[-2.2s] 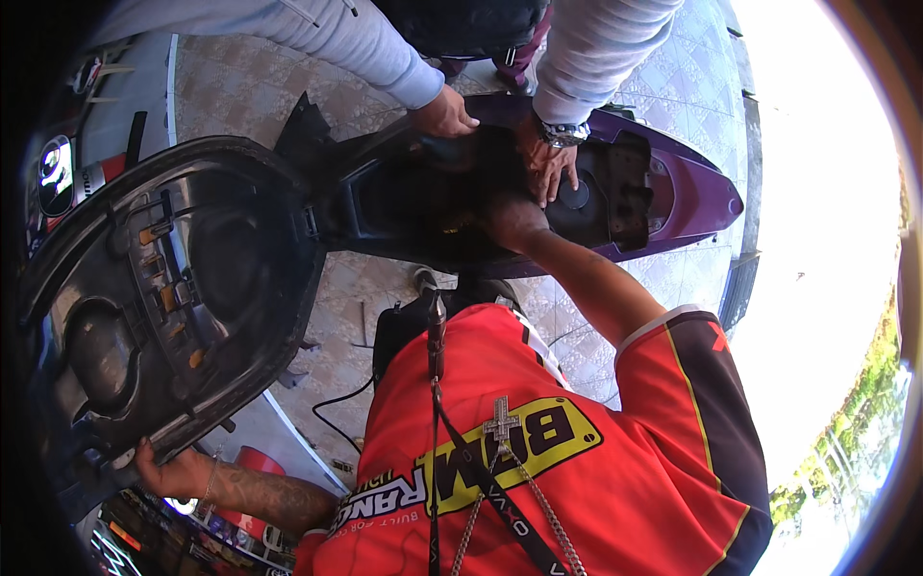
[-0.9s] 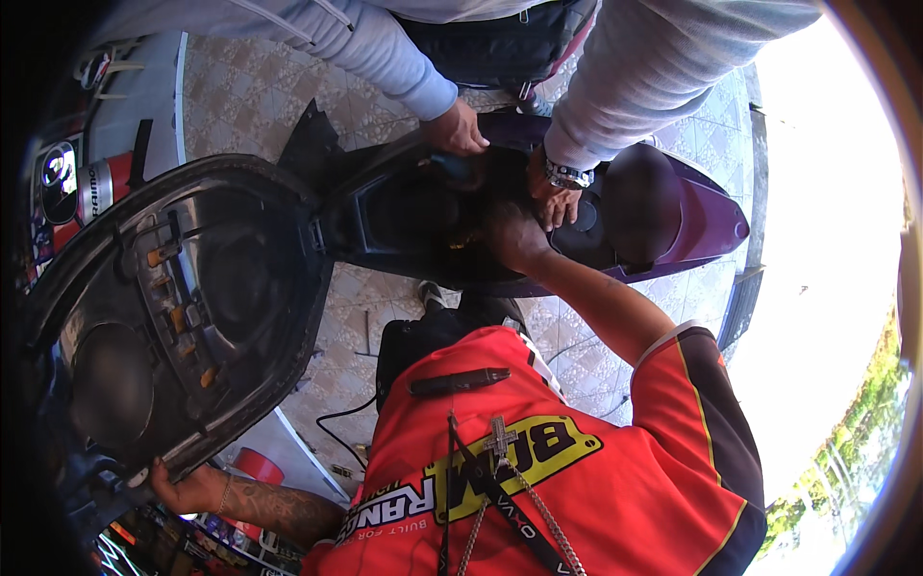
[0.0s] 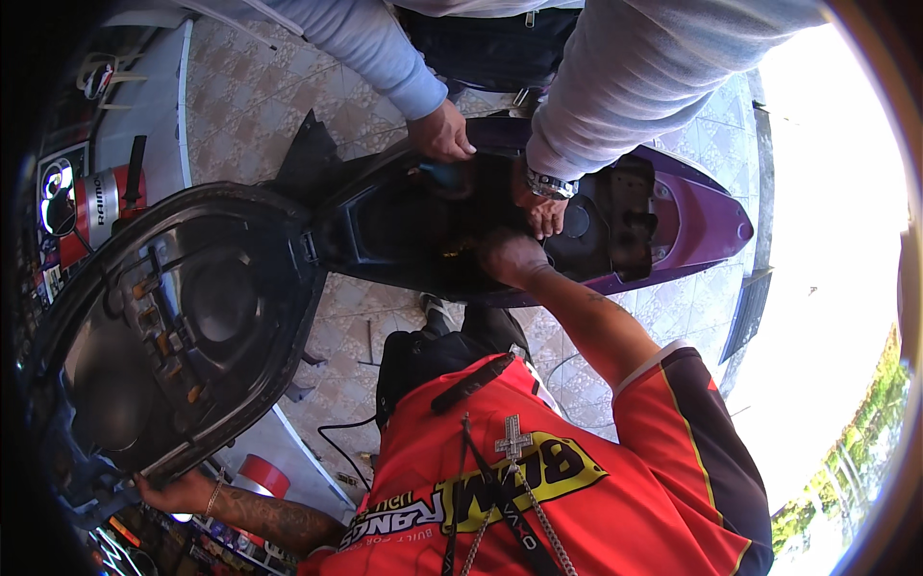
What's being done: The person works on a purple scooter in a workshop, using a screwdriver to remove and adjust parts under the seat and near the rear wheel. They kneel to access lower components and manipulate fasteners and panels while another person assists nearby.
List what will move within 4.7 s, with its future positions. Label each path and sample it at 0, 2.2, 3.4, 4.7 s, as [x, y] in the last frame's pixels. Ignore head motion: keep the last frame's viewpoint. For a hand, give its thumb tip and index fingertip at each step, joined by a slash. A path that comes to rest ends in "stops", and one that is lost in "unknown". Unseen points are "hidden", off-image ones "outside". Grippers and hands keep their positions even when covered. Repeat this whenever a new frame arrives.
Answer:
black hinged scooter seat: [173, 328] [202, 299] stops
left hand: [145, 476]/[138, 465] [494, 166]/[489, 134] [499, 169]/[502, 144] [498, 169]/[503, 142]
right hand: [483, 252]/[481, 245] [495, 282]/[485, 271] [531, 169]/[511, 156] [511, 149]/[516, 147]

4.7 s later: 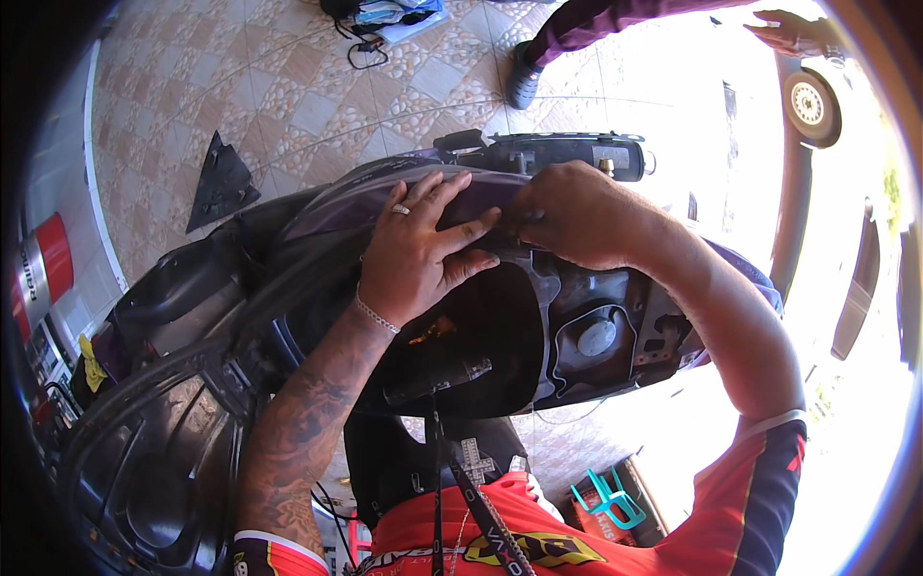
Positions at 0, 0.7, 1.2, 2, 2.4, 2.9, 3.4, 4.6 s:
left hand: [491, 263]/[495, 215] [489, 262]/[494, 213] [489, 261]/[495, 212] [489, 256]/[498, 205] [488, 255]/[497, 205] [485, 247]/[494, 205] [492, 250]/[490, 197] [335, 424]/[299, 389]
right hand: [516, 237]/[518, 226] [511, 238]/[522, 222] [508, 242]/[519, 224] [506, 233]/[537, 223] [511, 231]/[526, 222] [508, 233]/[539, 225] [511, 344]/[532, 301] [539, 442]/[539, 434]

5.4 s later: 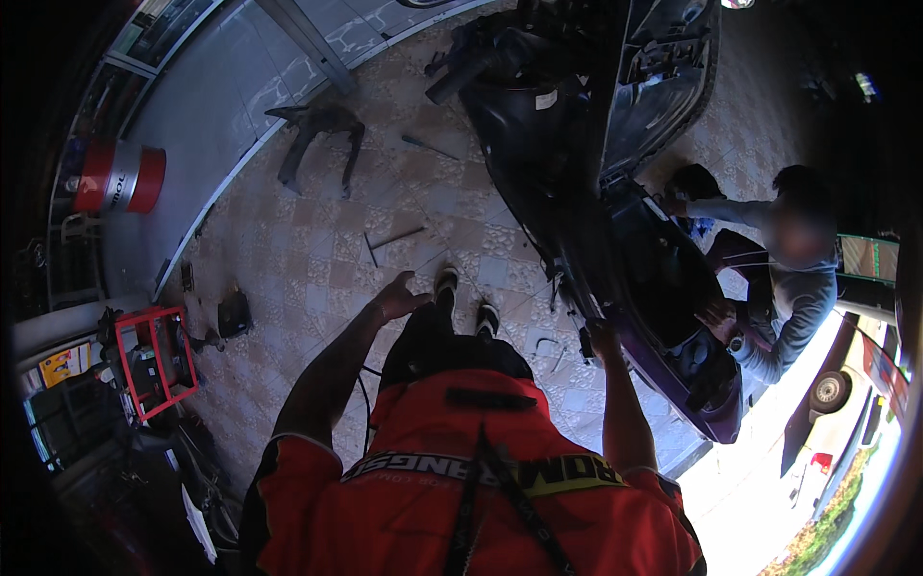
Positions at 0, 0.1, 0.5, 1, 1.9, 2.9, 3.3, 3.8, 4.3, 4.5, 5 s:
teal-handled screwdriver: [428, 147] [428, 147] [428, 147] [428, 147] [422, 171] [337, 246] [482, 271] [563, 309] [511, 276] [509, 274] [510, 267]
left hand: [428, 299]/[409, 274] [412, 305]/[392, 279] [377, 324]/[362, 310] [377, 328]/[386, 338] [405, 321]/[395, 320] [387, 289]/[389, 288] [502, 326]/[503, 321] [528, 339]/[526, 335] [489, 317]/[483, 312] [487, 314]/[485, 311] [482, 303]/[482, 302]
right hand: [585, 323]/[586, 324] [560, 318]/[563, 317] [484, 285]/[496, 286] [432, 185]/[438, 185] [427, 208]/[429, 206] [341, 262]/[348, 232] [496, 317]/[503, 294] [645, 342]/[653, 324] [639, 341]/[644, 328] [638, 343]/[643, 330] [627, 335]/[642, 322]

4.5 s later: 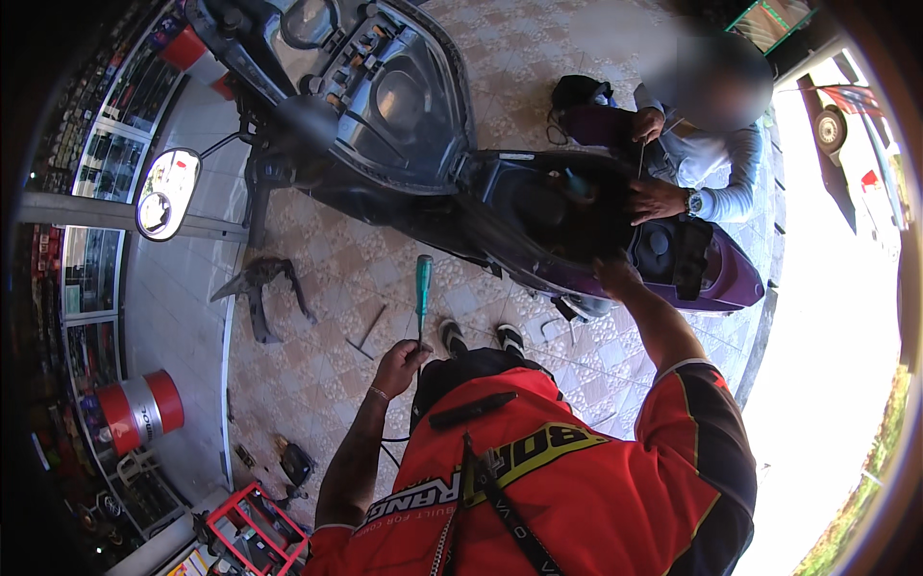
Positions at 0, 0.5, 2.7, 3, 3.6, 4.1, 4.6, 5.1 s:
teal-handled screwdriver: [421, 311] [421, 304] [411, 309] [415, 305] [425, 305] [429, 310] [436, 306] [441, 305]
brown rag: hidden hidden [579, 211] [579, 211] [579, 211] [580, 208] [565, 226] [573, 232]
small teal-blue item: [577, 184] [577, 184] [577, 184] [577, 184] [577, 184] [571, 182] [582, 228] hidden
right hand: [597, 277]/[595, 262] [578, 279]/[585, 258] [543, 266]/[541, 270] [553, 275]/[556, 277] [552, 275]/[555, 273] [564, 204]/[577, 199] [583, 262]/[591, 244] [547, 184]/[553, 183]

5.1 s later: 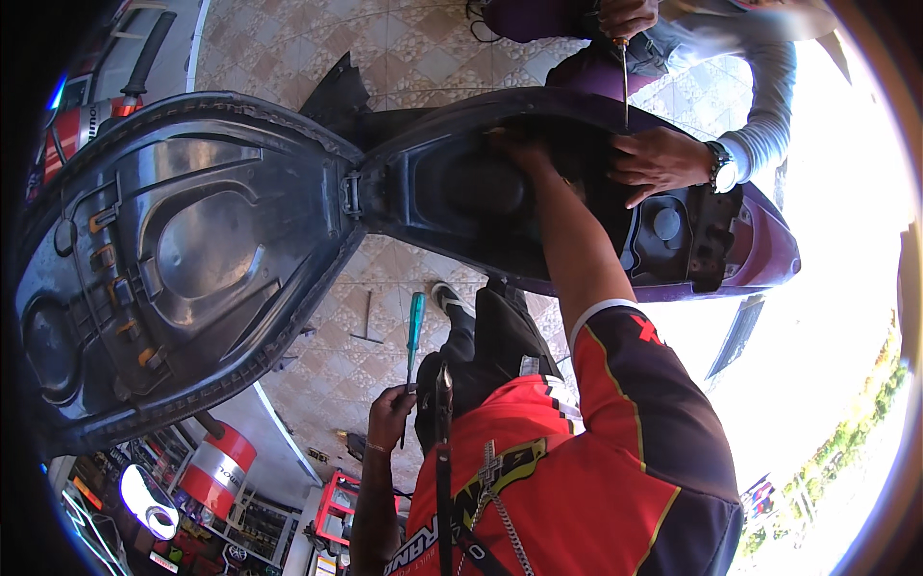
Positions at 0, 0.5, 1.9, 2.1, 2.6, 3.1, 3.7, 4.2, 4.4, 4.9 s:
teal-handled screwdriver: [412, 347] [420, 347] [430, 349] [432, 349] [421, 346] [403, 352] [403, 351] [382, 342] [373, 349] [373, 356]
brown rag: [543, 209] [556, 219] [562, 208] stops
left hand: [413, 398]/[412, 387] [417, 395]/[417, 384] [426, 398]/[425, 389] [428, 398]/[427, 389] [421, 394]/[420, 384] [411, 397]/[410, 389] [407, 394]/[408, 385] [389, 385]/[392, 376] [381, 389]/[384, 379] [379, 393]/[383, 383]
right hand: [488, 136]/[498, 124] [559, 201]/[560, 184] [502, 144]/[504, 137] [508, 142]/[511, 136] [448, 182]/[443, 175] [392, 200]/[406, 193] [407, 191]/[428, 172] [549, 228]/[550, 223] [507, 222]/[507, 217] [380, 372]/[380, 342]

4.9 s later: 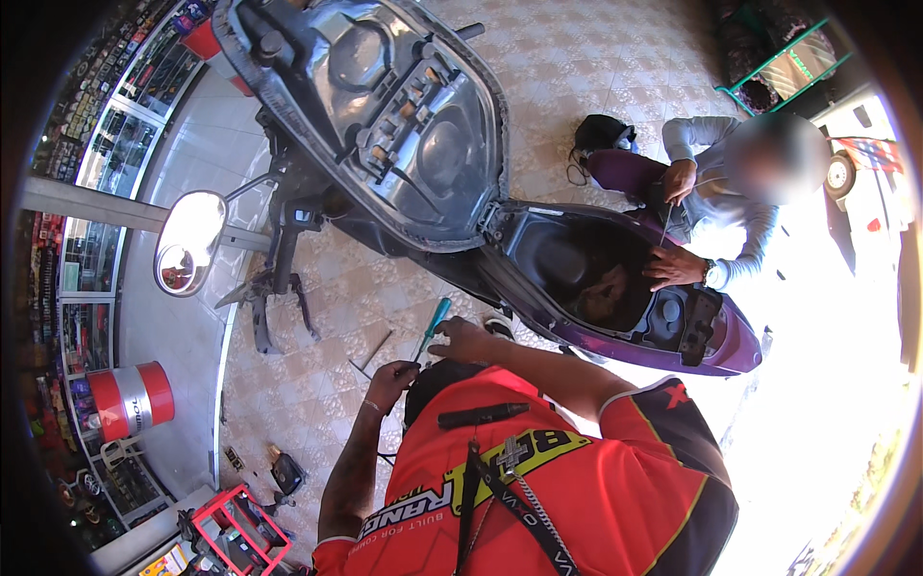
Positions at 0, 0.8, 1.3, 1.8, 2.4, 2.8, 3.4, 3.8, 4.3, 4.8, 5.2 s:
teal-handled screwdriver: [427, 338] [404, 380] [411, 373] [383, 371] [466, 415] [478, 398] [461, 377] [481, 362] [497, 352] [493, 354] [490, 341]
left hand: [416, 371]/[417, 369] [393, 413]/[397, 407] [398, 411]/[402, 404] [389, 415]/[393, 408] [448, 447]/[450, 442] [450, 429]/[450, 427] [436, 414]/[435, 412] [462, 400]/[461, 398] [478, 390]/[477, 390] [479, 395]/[476, 393] [479, 384]/[477, 381]
right hand: [433, 348]/[440, 330] [524, 278]/[536, 266] [407, 366]/[441, 346] [378, 378]/[389, 368] [476, 436]/[484, 418] [546, 383]/[558, 365] [598, 338]/[600, 321] [558, 335]/[576, 325] [557, 330]/[574, 333] [556, 342]/[566, 329] [563, 341]/[571, 325]

